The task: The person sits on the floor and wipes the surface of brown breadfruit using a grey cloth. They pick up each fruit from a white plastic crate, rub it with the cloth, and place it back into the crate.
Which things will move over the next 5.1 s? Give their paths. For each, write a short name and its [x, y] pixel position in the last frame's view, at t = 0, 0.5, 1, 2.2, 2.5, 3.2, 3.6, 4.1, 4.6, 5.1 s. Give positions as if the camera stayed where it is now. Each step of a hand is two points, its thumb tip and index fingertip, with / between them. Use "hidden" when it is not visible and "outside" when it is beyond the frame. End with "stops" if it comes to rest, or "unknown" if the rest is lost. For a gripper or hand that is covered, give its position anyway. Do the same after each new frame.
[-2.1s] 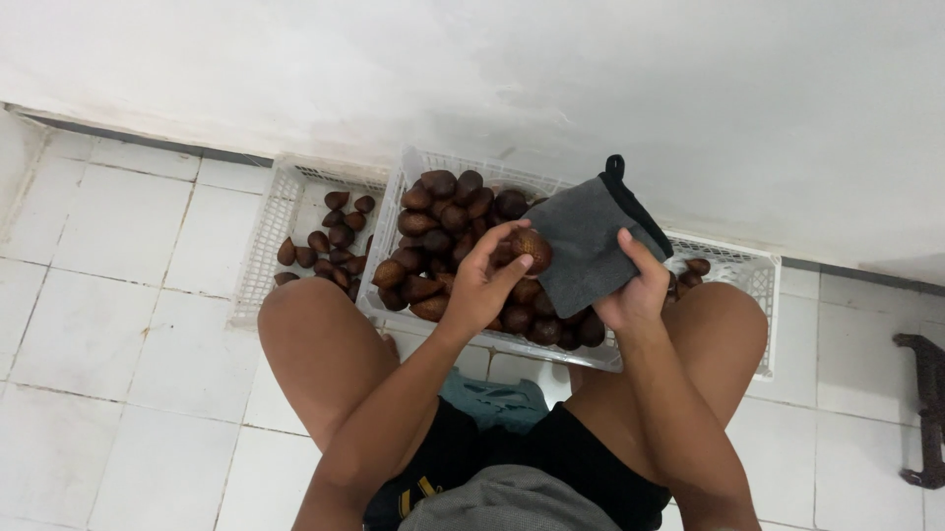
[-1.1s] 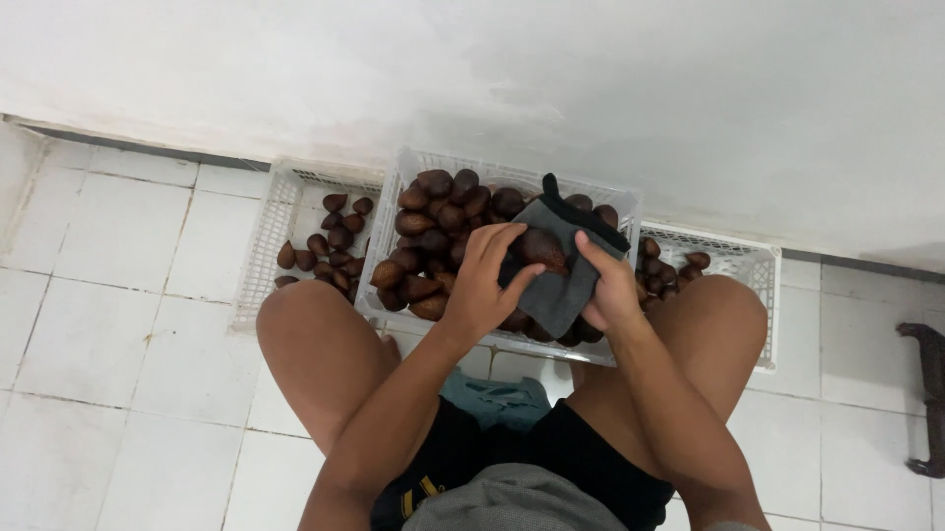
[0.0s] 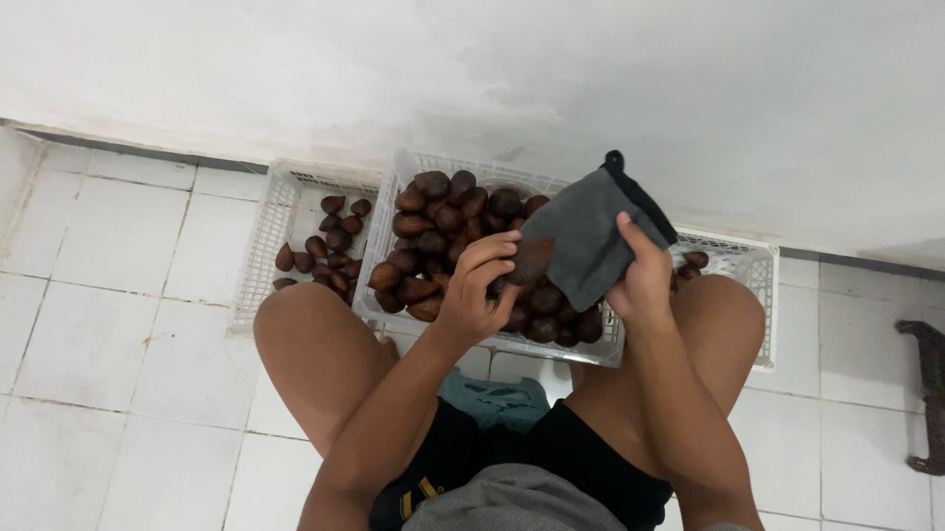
brown scaly fruit: [527, 261] [528, 266] [525, 279] [463, 241] [463, 242] [506, 232] [522, 246] [515, 248] [525, 262] [535, 275]
grey cloth with black trim: [595, 232] [622, 222] [618, 227] [602, 229] [602, 230] [610, 226] [593, 247] [567, 254] [522, 268] [551, 248]
left hand: [527, 267]/[514, 262] [510, 269]/[511, 282] [521, 283]/[497, 277] [437, 235]/[488, 236] [436, 236]/[488, 237] [504, 242]/[493, 210] [533, 265]/[520, 226] [528, 267]/[506, 233] [539, 273]/[530, 251] [544, 285]/[539, 257]
right hand: [624, 213]/[622, 211] [673, 218]/[668, 204] [668, 215]/[662, 206] [643, 210]/[634, 214] [642, 211]/[635, 214] [654, 211]/[645, 205] [598, 292]/[608, 237] [579, 223]/[584, 208] [509, 317]/[523, 261] [555, 224]/[531, 258]

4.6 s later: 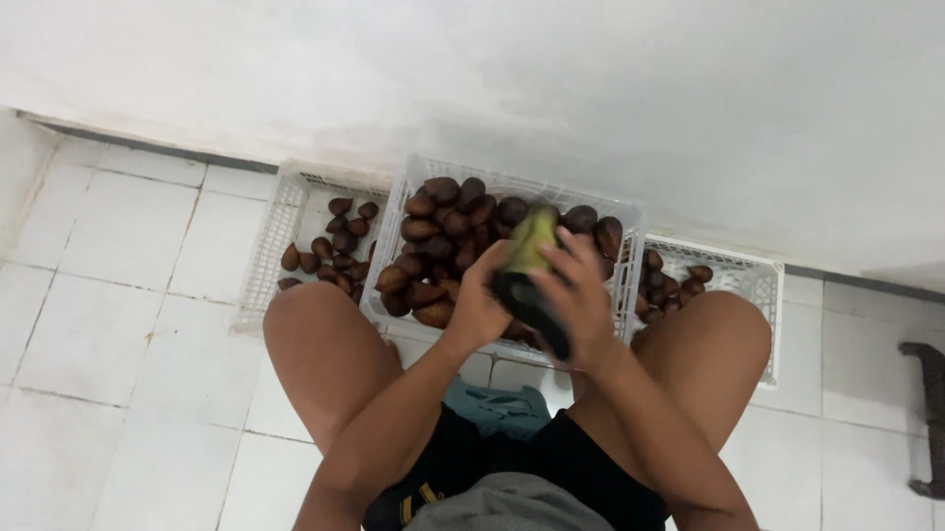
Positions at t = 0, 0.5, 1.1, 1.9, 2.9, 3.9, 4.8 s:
brown scaly fruit: [532, 269] [541, 283] [550, 270] [554, 248] hidden hidden [553, 263]
grey cloth with black trim: [529, 276] [557, 257] [594, 243] [589, 249] [512, 258] [525, 266] [551, 271]
left hand: [545, 281]/[537, 259] [550, 293]/[546, 265] [541, 285]/[526, 268] [534, 274]/[524, 245] [531, 275]/[527, 245] [539, 286]/[545, 265] [543, 281]/[533, 245]
right hand: [515, 324]/[529, 269] [563, 233]/[537, 266] [630, 252]/[611, 242] [576, 248]/[588, 222] [505, 306]/[511, 242] [538, 294]/[532, 237] [580, 232]/[533, 247]

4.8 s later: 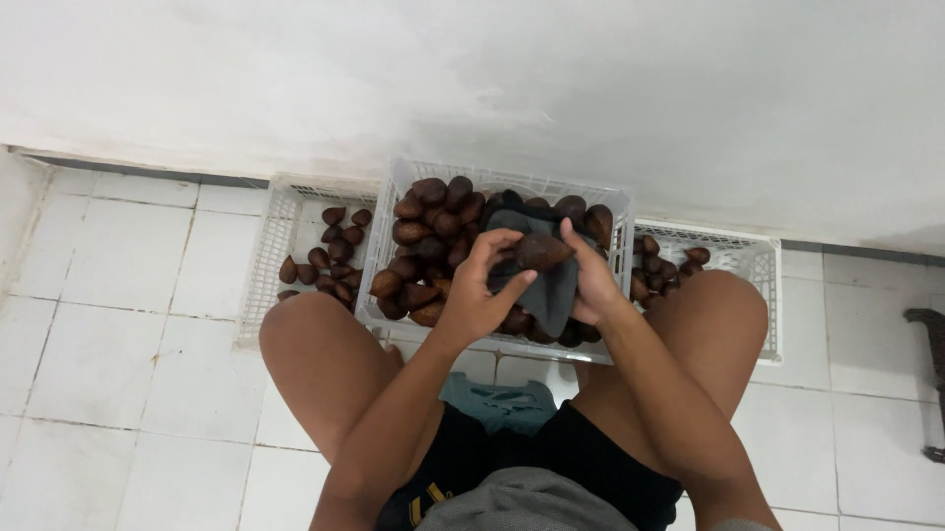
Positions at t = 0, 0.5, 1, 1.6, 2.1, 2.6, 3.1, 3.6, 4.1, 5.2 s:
brown scaly fruit: [540, 252] [545, 260] [530, 254] [536, 262] [503, 240] [537, 276] [536, 292] [542, 310] [527, 296] [495, 247]
grey cloth with black trim: [542, 261] [554, 251] [555, 244] [558, 229] [558, 240] [556, 258] [562, 284] [561, 291] [579, 298] [516, 252]
left hand: [532, 271]/[520, 236] [538, 279]/[536, 239] [526, 271]/[520, 237] [536, 275]/[532, 240] [506, 250]/[501, 222] [539, 291]/[546, 256] [530, 309]/[539, 277] [551, 328]/[557, 293] [529, 319]/[535, 287] [514, 253]/[504, 235]
right hand: [567, 219]/[523, 239] [578, 222]/[549, 227] [581, 218]/[549, 223] [604, 211]/[557, 211] [590, 214]/[571, 215] [557, 235]/[556, 243] [604, 266]/[574, 188] [563, 268]/[554, 252] [623, 300]/[596, 262] [522, 271]/[523, 220]

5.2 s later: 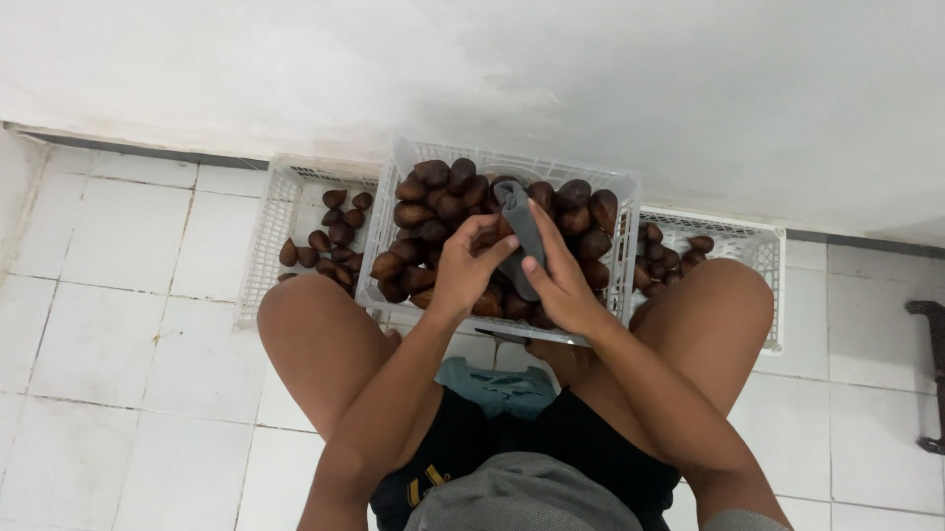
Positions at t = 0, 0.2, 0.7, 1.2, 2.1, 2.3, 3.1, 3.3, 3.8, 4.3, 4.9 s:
brown scaly fruit: [499, 232] [514, 234] [493, 232] [497, 234] [523, 237] [525, 233] [517, 225] [522, 228] [490, 229] [482, 220] [486, 220]
grey cloth with black trim: [521, 236] [533, 239] [521, 235] [522, 237] [540, 237] [540, 236] [538, 232] [539, 236] [516, 214] [510, 206] [515, 206]
left hand: [518, 237]/[509, 219] [532, 246]/[521, 225] [520, 234]/[507, 219] [524, 236]/[507, 226] [537, 248]/[524, 217] [534, 245]/[521, 214] [533, 232]/[512, 210] [535, 236]/[516, 212] [513, 227]/[505, 219] stops
right hand: [526, 255]/[529, 203] [543, 236]/[538, 196] [531, 248]/[533, 204] [534, 244]/[532, 201] [559, 236]/[555, 198] [560, 233]/[553, 198] [555, 230]/[551, 192] [554, 233]/[550, 196] [523, 241]/[521, 196] [518, 240]/[512, 198] [524, 235]/[517, 193]

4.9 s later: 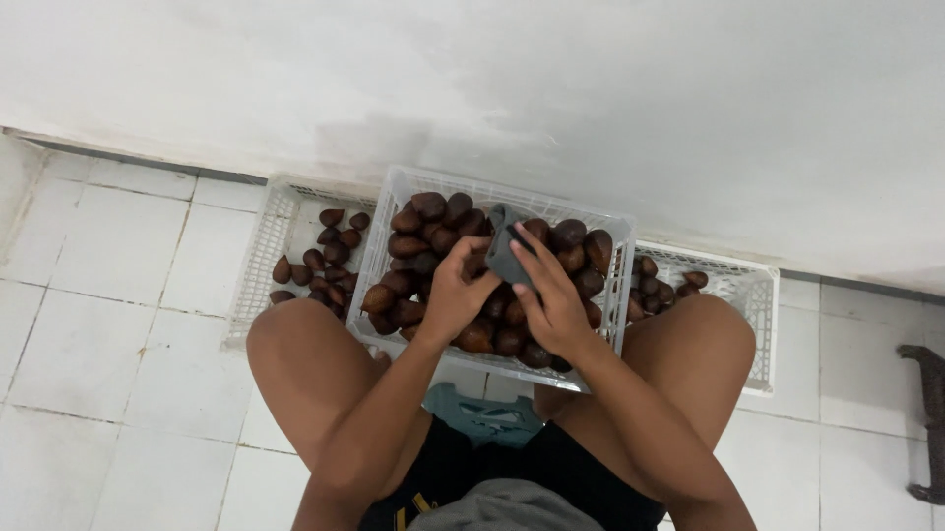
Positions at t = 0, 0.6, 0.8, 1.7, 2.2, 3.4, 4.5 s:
brown scaly fruit: [478, 261] [506, 253] [495, 245] [486, 271] [495, 273] [506, 282] [515, 287]
grey cloth with black trim: [508, 249] [522, 266] [517, 263] [505, 288] [513, 286] [522, 294] [531, 297]
left hand: [507, 265]/[500, 246] [509, 260]/[499, 236] [495, 253]/[490, 231] [488, 278]/[479, 255] [498, 279]/[492, 251] [513, 293]/[506, 261] [521, 295]/[516, 264]
right hand: [516, 278]/[511, 237] [536, 250]/[529, 220] [531, 253]/[525, 222] [519, 270]/[510, 240] [525, 272]/[520, 241] [538, 284]/[533, 253] [552, 285]/[552, 257]

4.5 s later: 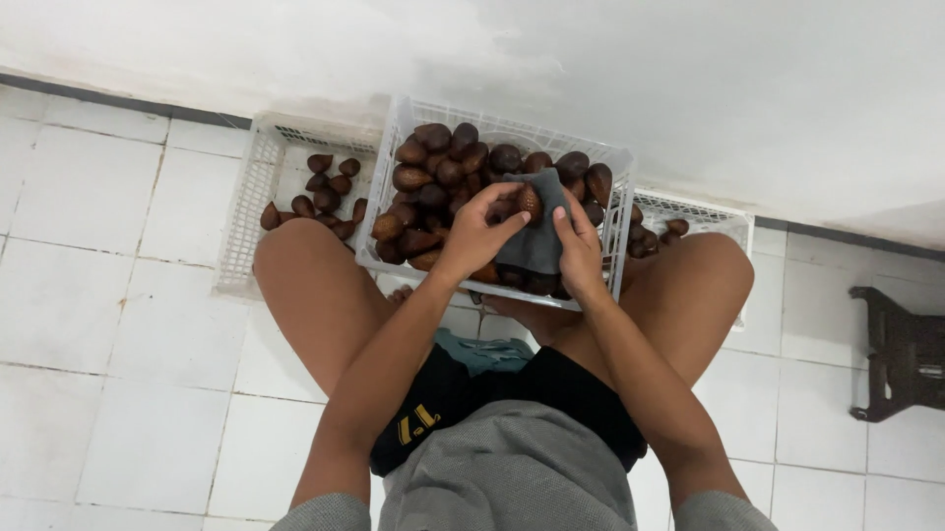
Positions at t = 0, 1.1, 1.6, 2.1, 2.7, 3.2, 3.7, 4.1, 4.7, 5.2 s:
brown scaly fruit: [526, 205] [530, 207] [530, 206] [529, 206] [531, 204] [487, 197] [475, 187] [501, 190] [485, 195] [498, 206]
grey cloth with black trim: [537, 221] [542, 226] [543, 226] [541, 227] [542, 225] [513, 184] [503, 186] [529, 190] [513, 206] [517, 210]
left hand: [533, 211]/[526, 185] [537, 214]/[529, 188] [540, 213]/[530, 186] [537, 215]/[528, 187] [539, 213]/[530, 185] [513, 192]/[505, 172] [497, 183]/[486, 162] [500, 194]/[498, 168] [496, 205]/[481, 180] [502, 216]/[485, 195]
right hand: [559, 208]/[558, 182] [565, 209]/[563, 186] [567, 208]/[565, 186] [568, 209]/[566, 187] [568, 208]/[568, 185] [521, 212]/[517, 172] [511, 222]/[507, 182] [564, 172]/[558, 157] [541, 182]/[533, 166] [542, 184]/[532, 168]

